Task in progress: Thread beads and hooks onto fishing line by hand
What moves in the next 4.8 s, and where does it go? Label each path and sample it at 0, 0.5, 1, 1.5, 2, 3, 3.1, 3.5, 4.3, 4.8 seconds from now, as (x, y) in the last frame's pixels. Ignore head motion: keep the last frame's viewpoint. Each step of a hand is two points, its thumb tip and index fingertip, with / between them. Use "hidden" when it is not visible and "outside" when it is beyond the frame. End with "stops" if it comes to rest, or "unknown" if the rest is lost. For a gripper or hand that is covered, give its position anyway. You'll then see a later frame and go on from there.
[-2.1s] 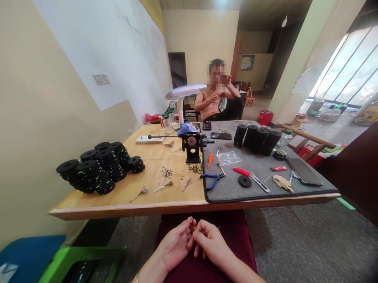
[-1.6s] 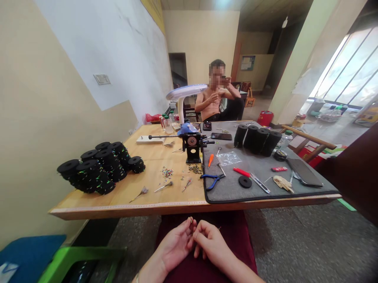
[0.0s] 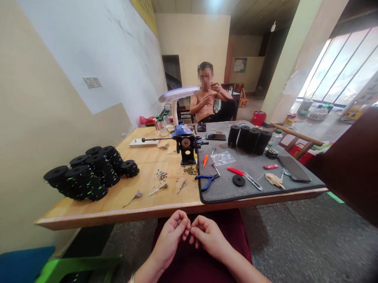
dark bead bundle on white-stemmed threader: (159, 189) (159, 189) (159, 189) (159, 189) (158, 189) (187, 232) (188, 233) (188, 232) (182, 227) (182, 226)
thin fishing line with small beads: (190, 226) (198, 225) (202, 219) (186, 222) hidden hidden hidden hidden (188, 235) (188, 236)
left hand: (189, 218)/(187, 222) (180, 208)/(177, 209) (193, 204)/(190, 208) (187, 215)/(187, 221) (156, 198)/(158, 199) (191, 227)/(190, 230) (192, 228)/(190, 231) (194, 228)/(192, 230) (189, 223)/(186, 226) (190, 223)/(188, 226)
right hand: (188, 227)/(193, 232) (202, 221)/(200, 225) (208, 214)/(203, 210) (188, 225)/(189, 230) (191, 218)/(196, 224) (189, 220)/(194, 225) (188, 221)/(193, 226) (189, 221)/(195, 226) (186, 231)/(192, 237) (187, 236)/(191, 240)

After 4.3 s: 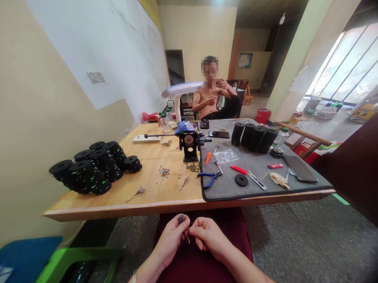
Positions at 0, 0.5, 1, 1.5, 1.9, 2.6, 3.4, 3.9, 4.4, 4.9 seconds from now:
dark bead bundle on white-stemmed threader: (184, 224) (184, 223) (184, 224) (185, 225) (185, 224) (180, 222) (181, 223) (179, 220) (184, 221) (191, 227)
thin fishing line with small beads: (190, 232) (190, 232) (191, 231) (193, 223) (195, 221) (193, 230) (195, 223) (194, 227) (195, 221) (195, 221)
left hand: (191, 220)/(188, 223) (192, 220)/(190, 223) (193, 220)/(190, 224) (194, 222)/(191, 227) (195, 223)/(191, 228) (191, 217)/(189, 220) (192, 218)/(193, 221) (191, 213)/(189, 218) (191, 216)/(193, 217) (198, 223)/(198, 232)
right hand: (189, 228)/(194, 234) (189, 232)/(193, 237) (190, 229)/(195, 233) (191, 220)/(195, 224) (195, 216)/(200, 222) (194, 231)/(196, 232) (195, 220)/(199, 224) (195, 225)/(195, 228) (194, 219)/(198, 224) (194, 216)/(199, 222)

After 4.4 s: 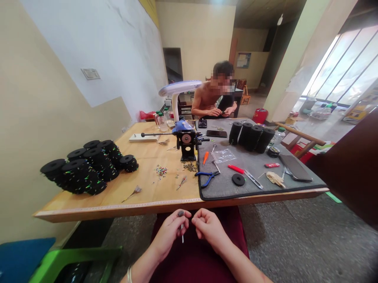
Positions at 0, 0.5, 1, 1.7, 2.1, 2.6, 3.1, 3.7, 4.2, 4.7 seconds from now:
dark bead bundle on white-stemmed threader: (181, 220) (187, 227) (187, 224) (181, 220) (182, 216) (184, 217) (186, 218) (184, 224) (182, 222) (178, 216)
thin fishing line with small beads: (192, 220) (193, 221) (193, 220) (188, 230) (189, 229) (191, 223) (194, 218) (196, 217) (194, 220) (190, 225)
left hand: (188, 216)/(190, 216) (195, 222)/(195, 232) (194, 221)/(193, 225) (189, 214)/(187, 220) (189, 215)/(186, 221) (190, 218)/(189, 223) (193, 221)/(191, 226) (195, 225)/(190, 222) (195, 223)/(193, 228) (187, 213)/(188, 214)
right hand: (191, 218)/(195, 223) (192, 215)/(196, 221) (191, 216)/(195, 221) (188, 226)/(193, 232) (189, 226)/(192, 231) (191, 219)/(195, 226) (195, 213)/(198, 220) (197, 211)/(201, 218) (194, 214)/(198, 221) (194, 229)/(196, 229)

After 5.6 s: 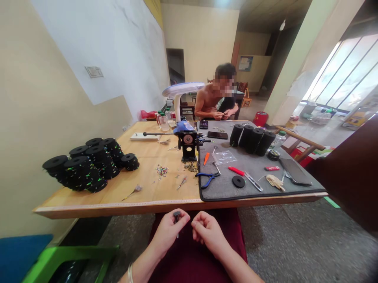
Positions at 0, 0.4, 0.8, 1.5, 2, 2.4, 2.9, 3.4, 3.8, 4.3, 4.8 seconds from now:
dark bead bundle on white-stemmed threader: (177, 220) (178, 217) (169, 198) (159, 187) stops
gray bead bundle on thin wire threader: (135, 190) (135, 190) (135, 190) (135, 190) (137, 190) (144, 202) (187, 219) (189, 220) (188, 219) (182, 217) (181, 217)
left hand: (191, 217)/(188, 222) (191, 213)/(188, 222) (176, 196)/(176, 201) (131, 192)/(132, 185) (132, 193)/(136, 191) (150, 207)/(150, 206) (192, 224)/(190, 226) (193, 225)/(193, 226) (194, 224)/(194, 224) (191, 217)/(186, 222) (190, 217)/(186, 222)
right hand: (190, 220)/(195, 225) (187, 218)/(191, 221) (191, 215)/(196, 220) (192, 214)/(195, 220) (192, 216)/(195, 222) (193, 215)/(196, 220) (193, 216)/(196, 222) (194, 213)/(197, 220) (193, 214)/(196, 220) (195, 219)/(197, 226) (194, 221)/(195, 229)

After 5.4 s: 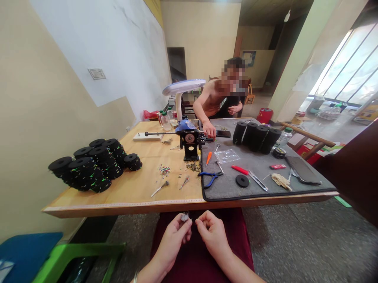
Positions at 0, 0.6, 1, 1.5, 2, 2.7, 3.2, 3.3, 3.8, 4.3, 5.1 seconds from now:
thin fishing line with small beads: (196, 221) (195, 222) (195, 222) (195, 222) (195, 221) (195, 220) (199, 218) (200, 220) (194, 222) (194, 229) (193, 222)
left hand: (193, 219)/(190, 225) (192, 218)/(189, 223) (193, 218)/(190, 223) (192, 217)/(189, 222) (193, 218)/(190, 224) (197, 222)/(193, 229) (199, 224)/(194, 230) (198, 224)/(193, 229) (193, 222)/(192, 227) (191, 224)/(186, 229) (192, 217)/(187, 221)
right hand: (197, 219)/(199, 227) (197, 221)/(198, 230) (197, 220)/(198, 228) (197, 221)/(199, 229) (197, 221)/(199, 228) (194, 218)/(196, 223) (200, 215)/(202, 219) (201, 214)/(203, 219) (194, 219)/(196, 223) (195, 229)/(196, 235) (201, 220)/(194, 219)

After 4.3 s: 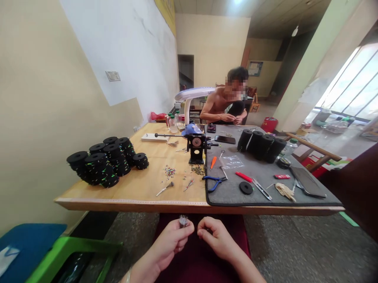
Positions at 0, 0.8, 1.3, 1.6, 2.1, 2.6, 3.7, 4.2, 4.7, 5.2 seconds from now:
gray bead bundle on thin wire threader: (183, 222) (185, 215) (179, 213) (145, 191) stops
metal thread snips: (262, 189) (262, 189) (262, 189) (262, 189) (262, 189) (262, 189) hidden (206, 224) (206, 224) (224, 210)
thin fishing line with small beads: (197, 231) (198, 224) (198, 222) (200, 221) (201, 221) (207, 223) (203, 229) (203, 229) (205, 230) (207, 231)
left hand: (196, 225)/(190, 231) (198, 218)/(192, 222) (193, 212)/(189, 218) (154, 193)/(152, 193) (175, 204)/(175, 201) (210, 218)/(208, 223) (202, 217)/(201, 225) (207, 224)/(201, 232) (206, 228)/(202, 233) (206, 227)/(203, 233)
right hand: (199, 231)/(199, 238) (205, 223)/(198, 222) (198, 220)/(201, 229) (201, 216)/(204, 224) (203, 215)/(202, 223) (208, 221)/(205, 228) (239, 215)/(234, 214) (209, 229)/(210, 237) (208, 226)/(209, 237) (225, 214)/(224, 217)

